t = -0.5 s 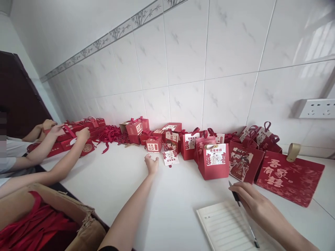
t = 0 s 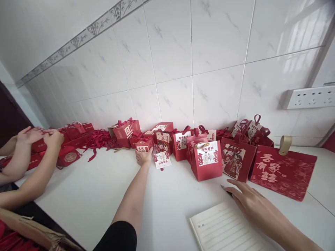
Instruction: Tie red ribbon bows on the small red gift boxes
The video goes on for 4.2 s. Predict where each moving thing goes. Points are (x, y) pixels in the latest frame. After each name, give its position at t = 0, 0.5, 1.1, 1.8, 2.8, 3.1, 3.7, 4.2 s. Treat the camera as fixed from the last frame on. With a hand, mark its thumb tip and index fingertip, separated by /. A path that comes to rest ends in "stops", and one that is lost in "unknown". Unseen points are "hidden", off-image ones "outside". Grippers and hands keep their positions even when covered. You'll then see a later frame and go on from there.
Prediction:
clear pen with black grip: (228, 192) (227, 189) hidden hidden hidden (253, 218) (253, 218) hidden
red bow-tied box with double-happiness label: (144, 146) (127, 149) (220, 199) (212, 187) (213, 190) (214, 190) (215, 190) (216, 194)
left hand: (152, 147)/(137, 148) (138, 150)/(121, 148) (202, 205)/(215, 184) (200, 174)/(201, 168) (203, 178)/(196, 175) (201, 179)/(199, 182) (202, 181)/(200, 187) (202, 183)/(200, 189)
right hand: (238, 193)/(225, 189) (231, 194)/(224, 196) (244, 177)/(222, 174) (236, 189)/(228, 182) (233, 185)/(231, 190) (233, 185)/(232, 189) (237, 180)/(262, 212) (228, 190)/(235, 199)

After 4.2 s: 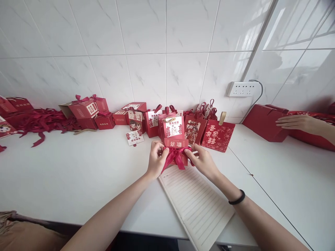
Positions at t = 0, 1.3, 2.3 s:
red bow-tied box with double-happiness label: (176, 153) (177, 151) (165, 137)
left hand: (167, 148)/(165, 153) (166, 146)/(166, 147) (157, 126)/(161, 131)
right hand: (184, 148)/(189, 155) (180, 162)/(187, 137) (192, 150)/(192, 146)

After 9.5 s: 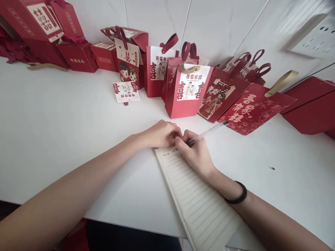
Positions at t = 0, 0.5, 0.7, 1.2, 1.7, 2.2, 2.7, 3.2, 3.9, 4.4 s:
clear pen with black grip: (203, 135) (204, 138) (204, 137) (205, 138) (220, 135) (205, 141) (203, 141) (203, 141) hidden hidden
red gift bag with white label and gold handle: (187, 91) (187, 91) (187, 91) (187, 91) (187, 91) (187, 91) (188, 91) (220, 85) (227, 152) (242, 134)
left hand: (176, 140)/(177, 143) (175, 141)/(178, 144) (176, 141)/(178, 143) (177, 140)/(179, 144) (180, 142)/(180, 142) (174, 124)/(174, 131) (172, 95)/(167, 73) (217, 24)/(202, 40) (225, 105)/(214, 109) (231, 112)/(225, 100)
right hand: (177, 137)/(186, 146) (177, 142)/(187, 149) (178, 143)/(187, 149) (179, 143)/(186, 150) (191, 131)/(199, 142) (209, 126)/(197, 121) (212, 122)/(202, 123) (233, 117)/(219, 116) (234, 134)/(260, 115) (204, 148)/(252, 108)

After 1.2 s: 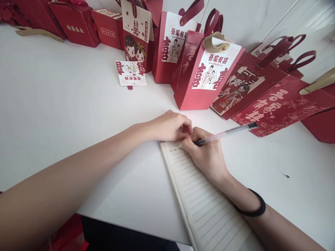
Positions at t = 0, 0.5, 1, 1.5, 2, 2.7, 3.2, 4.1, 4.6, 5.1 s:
clear pen with black grip: (221, 135) (243, 134) (218, 139) (216, 139) (216, 139) hidden hidden hidden hidden hidden
red gift bag with white label and gold handle: (208, 75) (208, 75) (208, 75) (210, 75) (282, 59) (286, 163) hidden hidden hidden hidden
left hand: (185, 135)/(187, 139) (188, 138)/(188, 138) (185, 117)/(184, 124) (188, 79)/(185, 50) unknown
right hand: (189, 138)/(197, 147) (205, 126)/(214, 140) (225, 123)/(211, 115) (229, 118)/(216, 118) (265, 114)/(245, 110) (285, 136)/outside unknown

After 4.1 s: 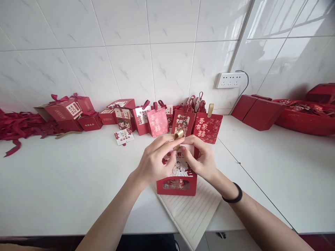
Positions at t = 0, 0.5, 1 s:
right hand: (183, 147)/(179, 146) (183, 149)/(179, 151) (184, 151)/(181, 152)

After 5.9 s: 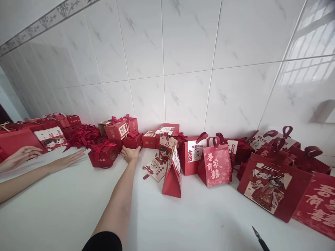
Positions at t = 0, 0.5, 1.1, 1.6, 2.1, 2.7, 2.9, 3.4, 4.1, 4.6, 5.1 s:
small red bow-tied box with round gold emblem: (132, 142) (119, 157) (260, 224) outside outside outside outside outside outside outside outside
left hand: (139, 147)/(122, 146) (128, 159)/(106, 159) outside/(241, 203) outside/(255, 239) unknown

